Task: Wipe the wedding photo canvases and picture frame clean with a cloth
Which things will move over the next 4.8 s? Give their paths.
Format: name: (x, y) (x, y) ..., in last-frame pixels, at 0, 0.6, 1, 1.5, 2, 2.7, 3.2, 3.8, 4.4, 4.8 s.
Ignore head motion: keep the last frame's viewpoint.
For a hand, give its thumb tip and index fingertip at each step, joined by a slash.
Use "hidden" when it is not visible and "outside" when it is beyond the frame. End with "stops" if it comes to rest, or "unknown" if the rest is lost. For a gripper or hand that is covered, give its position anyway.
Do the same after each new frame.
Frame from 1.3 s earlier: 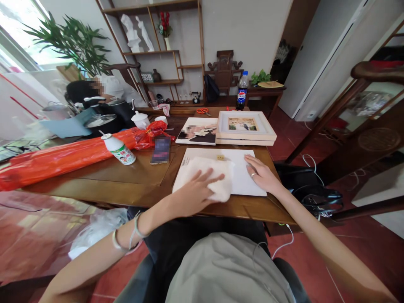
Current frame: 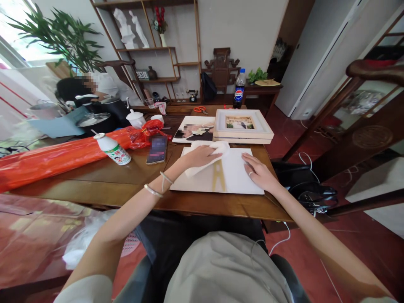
white cleaning cloth: (207, 156) (209, 155) (239, 150) (222, 166) (220, 161) (217, 162) (220, 192) (203, 169) (192, 159) (193, 178)
left hand: (223, 154)/(213, 160) (227, 150)/(213, 157) (257, 148)/(246, 151) (232, 176)/(230, 176) (234, 176)/(231, 173) (228, 175)/(227, 171) (229, 209)/(226, 207) (213, 186)/(211, 185) (208, 171)/(203, 169) (206, 198)/(203, 197)

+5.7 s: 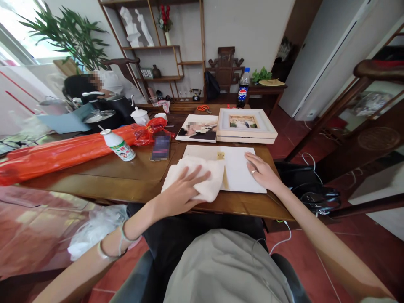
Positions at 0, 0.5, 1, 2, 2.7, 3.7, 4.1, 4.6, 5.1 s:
white cleaning cloth: (194, 178) (198, 150) (195, 168) (200, 159) (205, 154) (231, 182) (234, 165) (218, 172) (191, 162)
left hand: (203, 196)/(203, 194) (207, 160)/(200, 162) (201, 183)/(194, 186) (210, 158)/(201, 165) (218, 152)/(207, 159) (244, 199)/(244, 194) (251, 181)/(249, 176) (228, 183)/(230, 183) (199, 174)/(200, 176)
right hand: (248, 164)/(242, 155) (248, 164)/(243, 156) (248, 164)/(242, 156) (248, 165)/(242, 155) (248, 165)/(242, 156) (250, 167)/(241, 156) (256, 157)/(250, 151) (259, 157)/(255, 149) (213, 198)/(210, 175)

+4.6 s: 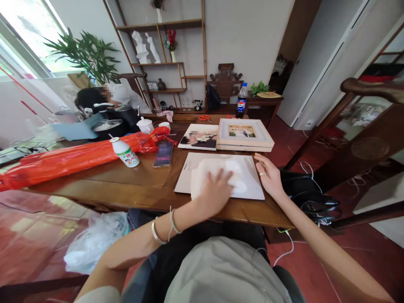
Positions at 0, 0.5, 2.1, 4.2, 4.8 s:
white cleaning cloth: (218, 178) (192, 168) (189, 189) stops
large dark wedding photo canvas with white back: (220, 175) (220, 174) (245, 131) (171, 173) (182, 143)
small light wedding photo canvas: (199, 137) (199, 137) (199, 137) (195, 127) (191, 120)
left hand: (227, 189)/(229, 189) (200, 180)/(200, 182) (193, 194)/(195, 174) (158, 189)/(158, 186) (180, 156)/(180, 151)
right hand: (256, 164)/(253, 157) (213, 204)/(210, 182) (269, 112)/(262, 116) (190, 136)/(188, 132) (195, 119)/(189, 120)

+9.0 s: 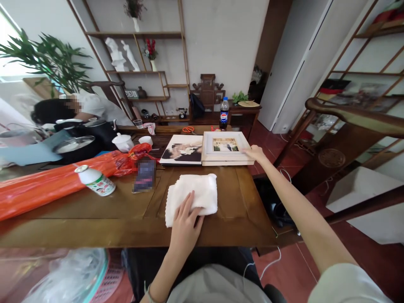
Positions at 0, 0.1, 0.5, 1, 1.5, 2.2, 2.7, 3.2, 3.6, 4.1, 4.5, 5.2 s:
white cleaning cloth: (192, 197) (191, 196) (191, 197) (191, 196) (172, 190) (183, 189) (180, 191) (180, 188) (179, 187) (184, 189) (184, 188) (179, 168)
white picture frame with wedding photo: (226, 146) (226, 145) (226, 143) (231, 144) (243, 193) (216, 201) (211, 196) stops
left hand: (200, 212)/(202, 210) (200, 210)/(201, 208) (196, 207)/(200, 206) (195, 208)/(201, 209) (169, 202)/(171, 199) (174, 209)/(180, 202) (172, 214)/(186, 202) (174, 211)/(188, 201) (178, 203)/(186, 194) (181, 202)/(190, 194) (184, 202)/(195, 194) (179, 183)/(188, 176)
right hand: (243, 149)/(248, 149) (243, 150)/(248, 149) (246, 143)/(249, 144) (252, 147)/(255, 146) (277, 199)/(276, 192) (249, 208)/(251, 197) (239, 198)/(238, 182) (239, 199)/(229, 185) (234, 198)/(227, 188) (234, 200)/(227, 190) (237, 200)/(227, 190) (235, 201)/(225, 193)

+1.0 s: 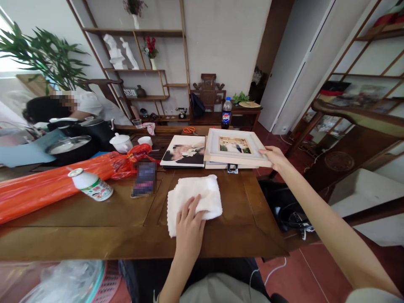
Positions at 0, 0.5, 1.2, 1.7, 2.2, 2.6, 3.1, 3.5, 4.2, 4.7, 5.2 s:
white cleaning cloth: (194, 202) (174, 196) (186, 195) (182, 196) (183, 193) (182, 192) (187, 195) (187, 194) (182, 172) (188, 184) (188, 180)
white picture frame with wedding photo: (235, 146) (250, 199) (222, 207) (216, 202) (216, 201) (214, 204) stops
left hand: (199, 215)/(205, 216) (172, 209)/(174, 205) (178, 217)/(183, 210) (174, 221)/(189, 209) (177, 218)/(192, 207) (181, 209)/(189, 199) (185, 209)/(194, 200) (188, 208)/(199, 200) (183, 188)/(191, 181) (187, 202)/(201, 194) (189, 195)/(200, 184)
right hand: (258, 149)/(260, 148) (288, 206)/(285, 198) (257, 215)/(258, 203) (246, 204)/(244, 186) (245, 205)/(234, 190) (240, 204)/(232, 193) (240, 206)/(232, 195) (244, 206)/(233, 195) (241, 207)/(231, 198) stops

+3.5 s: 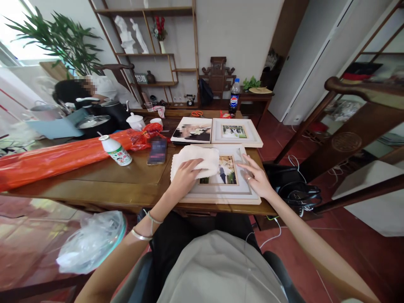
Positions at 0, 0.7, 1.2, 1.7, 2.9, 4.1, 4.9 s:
white cleaning cloth: (195, 162) (191, 143) (196, 156) (196, 152) (202, 177) (185, 153) (194, 167)
left hand: (196, 173)/(205, 168) (192, 155)/(199, 151) (195, 169)/(207, 165) (197, 164)/(206, 156) (206, 190)/(220, 187) (186, 163)/(199, 162) (199, 182)/(205, 175)

